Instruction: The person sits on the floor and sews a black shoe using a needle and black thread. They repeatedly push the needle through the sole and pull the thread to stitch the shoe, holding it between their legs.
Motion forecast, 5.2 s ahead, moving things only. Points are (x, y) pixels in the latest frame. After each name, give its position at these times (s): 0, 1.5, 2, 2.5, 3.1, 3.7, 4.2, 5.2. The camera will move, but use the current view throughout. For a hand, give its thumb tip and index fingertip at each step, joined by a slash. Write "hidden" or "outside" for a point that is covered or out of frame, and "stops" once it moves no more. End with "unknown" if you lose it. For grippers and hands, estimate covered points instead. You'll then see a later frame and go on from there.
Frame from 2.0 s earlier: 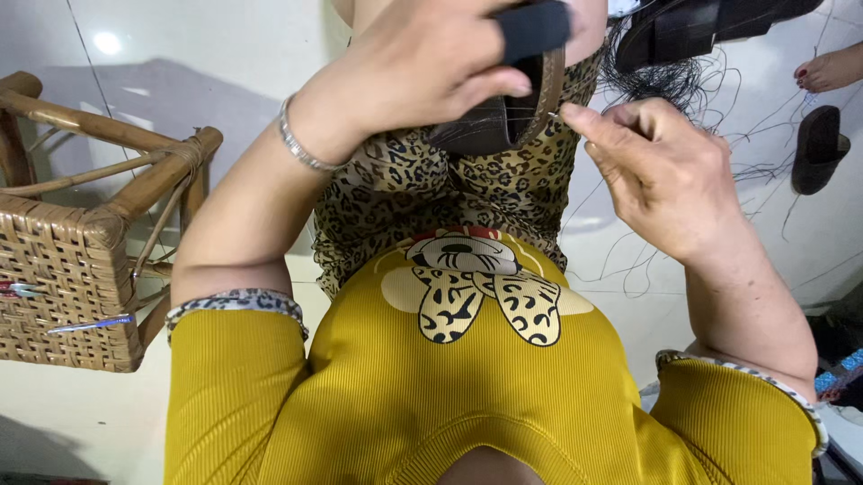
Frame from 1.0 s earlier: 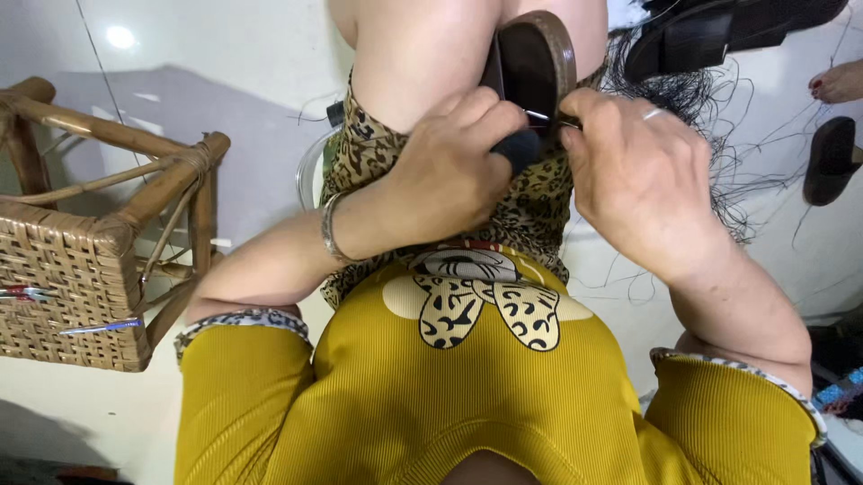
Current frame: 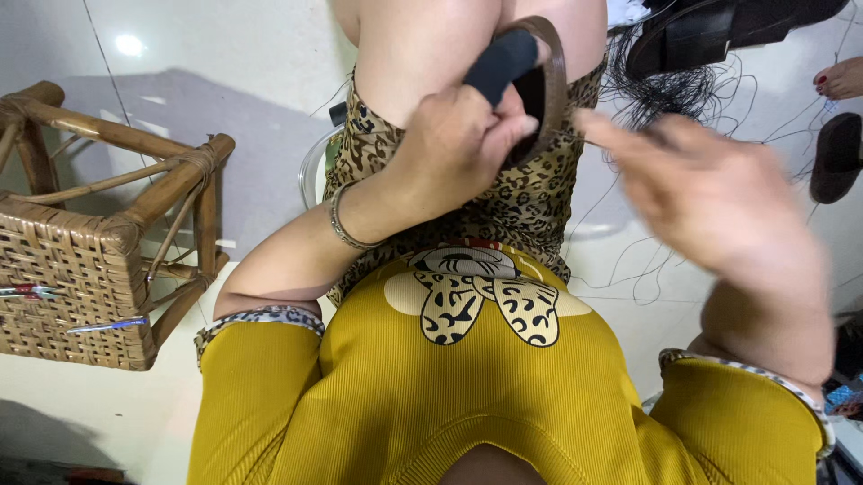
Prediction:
dark slide sandal with brown sole: (537, 92) (512, 102) (512, 102) (512, 102) (512, 102) (544, 88) (536, 86) (505, 101)
stitching awl with wooden handle: (653, 137) (606, 239) (623, 199) (640, 163) (704, 115) (633, 128) (580, 121) (643, 186)
black sewing thread strand: (583, 135) (605, 191) (501, 146) (366, 60) (390, 80) (380, 78) (383, 91) (581, 180)
left hand: (525, 123)/(528, 67) (492, 99)/(477, 56) (453, 160)/(445, 180) outside/(275, 12) (274, 46)/(290, 52) (557, 167)/(512, 81) (512, 176)/(530, 147) (488, 112)/(489, 69)
right hand: (631, 176)/(591, 126) (631, 195)/(604, 216) unknown

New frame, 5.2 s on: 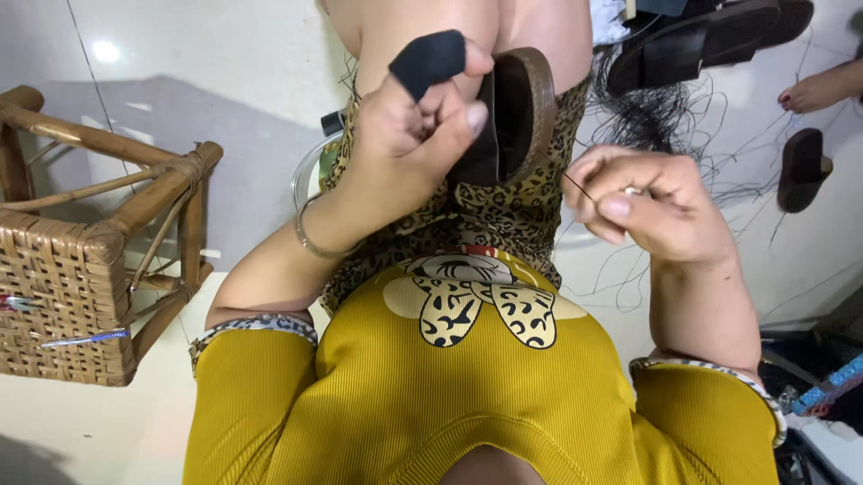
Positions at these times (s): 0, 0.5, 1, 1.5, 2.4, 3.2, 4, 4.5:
dark slide sandal with brown sole: (512, 119) (512, 119) (512, 119) (512, 119) (540, 95) (539, 110) (512, 114) (512, 114)
stitching awl with wooden handle: (634, 193) (644, 170) (655, 144) (667, 115) (579, 117) (661, 134) (623, 230) (704, 243)
black sewing thread strand: (577, 186) (483, 151) (409, 78) (412, 119) (383, 74) (389, 81) (513, 118) (498, 124)
left hand: (490, 119)/(493, 78) (428, 182)/(411, 196) outside/(245, 13) (348, 76)/(348, 76) (558, 156)/(505, 102) (520, 120)/(510, 119) (496, 91)/(507, 61) (461, 86)/(464, 60)
right hand: (595, 209)/(579, 218) outside/(862, 34) (593, 126)/(580, 188) (640, 140)/(652, 53) (581, 134)/(586, 101) (653, 155)/(619, 120) (683, 194)/(679, 214) (769, 201)/(799, 215)

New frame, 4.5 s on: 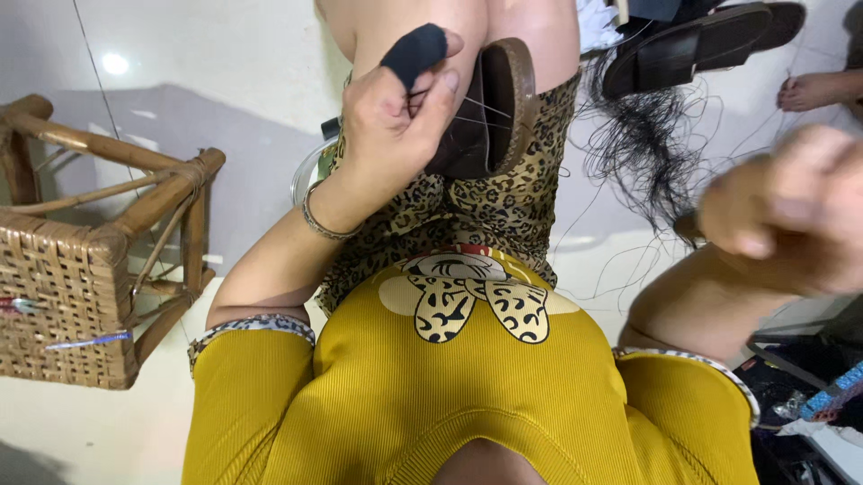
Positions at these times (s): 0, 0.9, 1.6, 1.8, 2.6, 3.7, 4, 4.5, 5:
dark slide sandal with brown sole: (492, 113) (492, 113) (492, 113) (492, 113) (515, 53) (524, 88) (527, 68) (533, 107) (502, 87)
stitching awl with wooden handle: (690, 226) (597, 187) (809, 83) (790, 87) (691, 106) (557, 94) (558, 95) (660, 124) (642, 178)
black sewing thread strand: (485, 113) (471, 120) (486, 131) (464, 109) (390, 33) (376, 72) (380, 68) (387, 90) (571, 163)
left hand: (450, 81)/(453, 55) (440, 85)/(430, 33) (436, 160)/(440, 172) (430, 114)/(468, 122) (548, 166)/(535, 78) (550, 135)/(520, 59) (496, 140)/(485, 147) (520, 118)/(513, 108) (486, 77)/(490, 59)
right hand: (752, 183)/(782, 195) (586, 175)/(582, 200) outside (797, 55)/(782, 43) (654, 88)/(626, 97) (562, 108)/(580, 79) (563, 108)/(568, 85) (663, 149)/(619, 114) (585, 193)/(567, 198)

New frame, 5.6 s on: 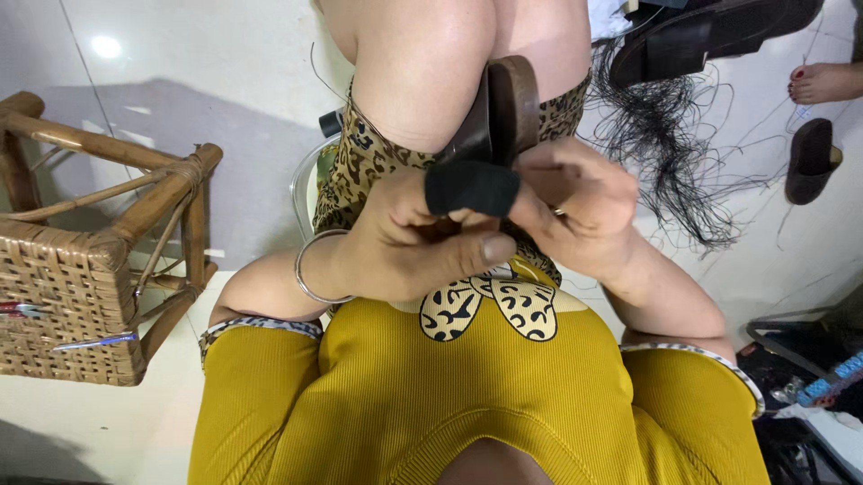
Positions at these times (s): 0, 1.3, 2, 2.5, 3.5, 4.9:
dark slide sandal with brown sole: (499, 119) (499, 119) (499, 119) (512, 108) (522, 117) (504, 124)
stitching awl with wooden handle: (558, 213) (644, 161) (671, 114) (600, 115) (569, 117) (572, 117)
black sewing thread strand: hidden (381, 71) (383, 94) (360, 87) (368, 97) (365, 101)
left hand: (502, 249)/(532, 220) outside/(178, 18) outside/(173, 32) (536, 190)/(516, 50) (507, 123)/(515, 96) (498, 118)/(459, 11)
right hand: (506, 192)/(530, 173) (604, 170)/(574, 189) (650, 123)/(645, 65) (602, 137)/(564, 112) (564, 134)/(568, 97) (561, 125)/(575, 93)

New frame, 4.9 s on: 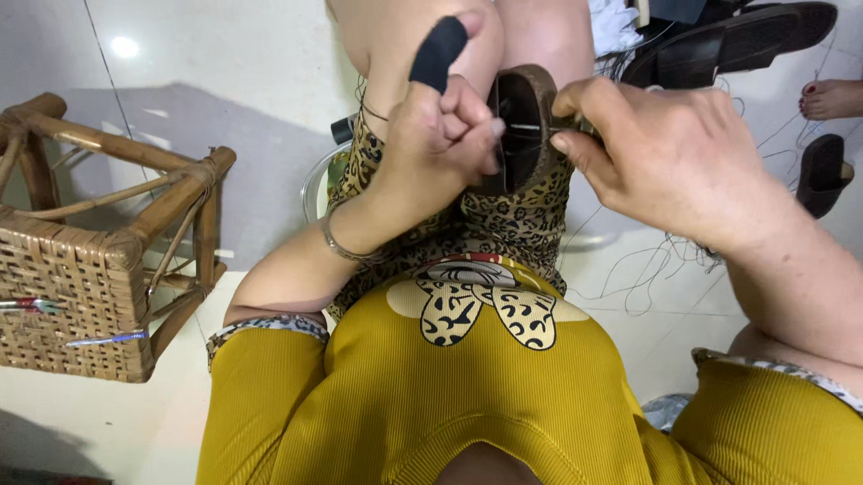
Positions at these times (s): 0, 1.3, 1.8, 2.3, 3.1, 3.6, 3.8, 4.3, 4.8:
dark slide sandal with brown sole: (520, 132) (520, 132) (520, 132) (520, 132) (498, 133) (535, 126) (535, 126) (563, 134) (546, 114)
stitching awl with wooden handle: (577, 129) (678, 205) (670, 177) (662, 151) (648, 180) (641, 194) (651, 187) (646, 189) (600, 157)
black sewing thread strand: (375, 110) (579, 193) (491, 150) (403, 80) (396, 117) (354, 165) (431, 162) (431, 162) (425, 157)
left hand: (504, 130)/(468, 27) (474, 116)/(460, 62) (424, 194)/(429, 191) outside (246, 54)/(280, 83) (239, 97)/(242, 115) (309, 87)/(272, 69) (569, 202)/(533, 137) (522, 189)/(529, 156)
right hand: (566, 137)/(580, 107) (616, 214)/(594, 214) (717, 65)/(704, 32) (606, 155)/(583, 162) (534, 147)/(529, 70) (601, 175)/(668, 115) (642, 195)/(661, 148) (635, 203)/(597, 164) (588, 165)/(612, 140)

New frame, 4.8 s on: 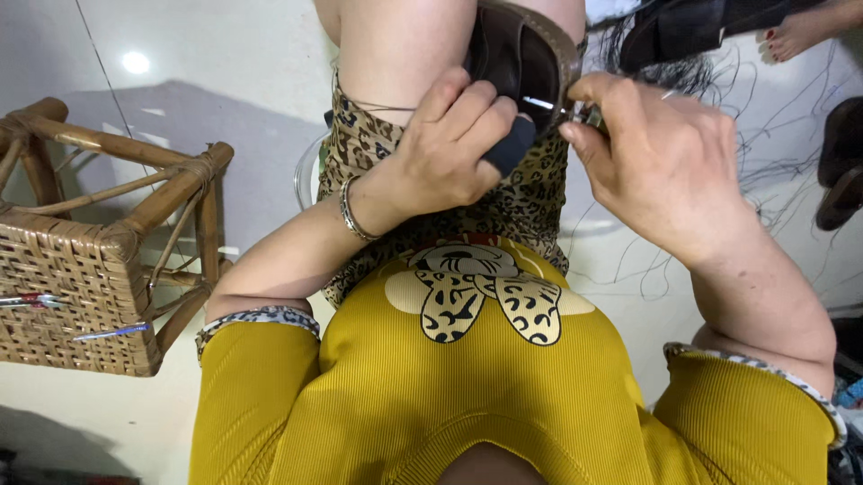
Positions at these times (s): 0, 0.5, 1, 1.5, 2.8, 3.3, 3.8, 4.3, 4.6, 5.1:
dark slide sandal with brown sole: (523, 70) (533, 65) (546, 62) (570, 58) (559, 62) (542, 74) (542, 74) (549, 88) (539, 85) (529, 88)
stitching awl with wooden handle: (583, 113) (590, 109) (599, 108) (602, 111) (733, 162) (782, 163) (818, 164) (590, 148) (572, 147) (589, 154)
black sewing thread strand: (383, 108) (395, 95) (417, 105) (432, 48) (674, 115) (658, 121) (644, 126) (449, 92) (444, 96) (487, 70)
left hand: (502, 153)/(505, 115) (508, 155)/(491, 166) (518, 146)/(499, 157) (537, 102)/(544, 72) (535, 101)/(544, 61) (521, 117)/(501, 113) (341, 33)/outside (520, 179)/(464, 184) (499, 136)/(518, 123) (389, 60)/(415, 49)
right hand: (571, 124)/(594, 93) (589, 128)/(603, 91) (589, 126)/(604, 92) (591, 122)/(605, 95) (691, 165)/(689, 123) (566, 178)/(560, 159) outside (542, 135)/(569, 85) (546, 147)/(558, 105) (553, 150)/(543, 145)

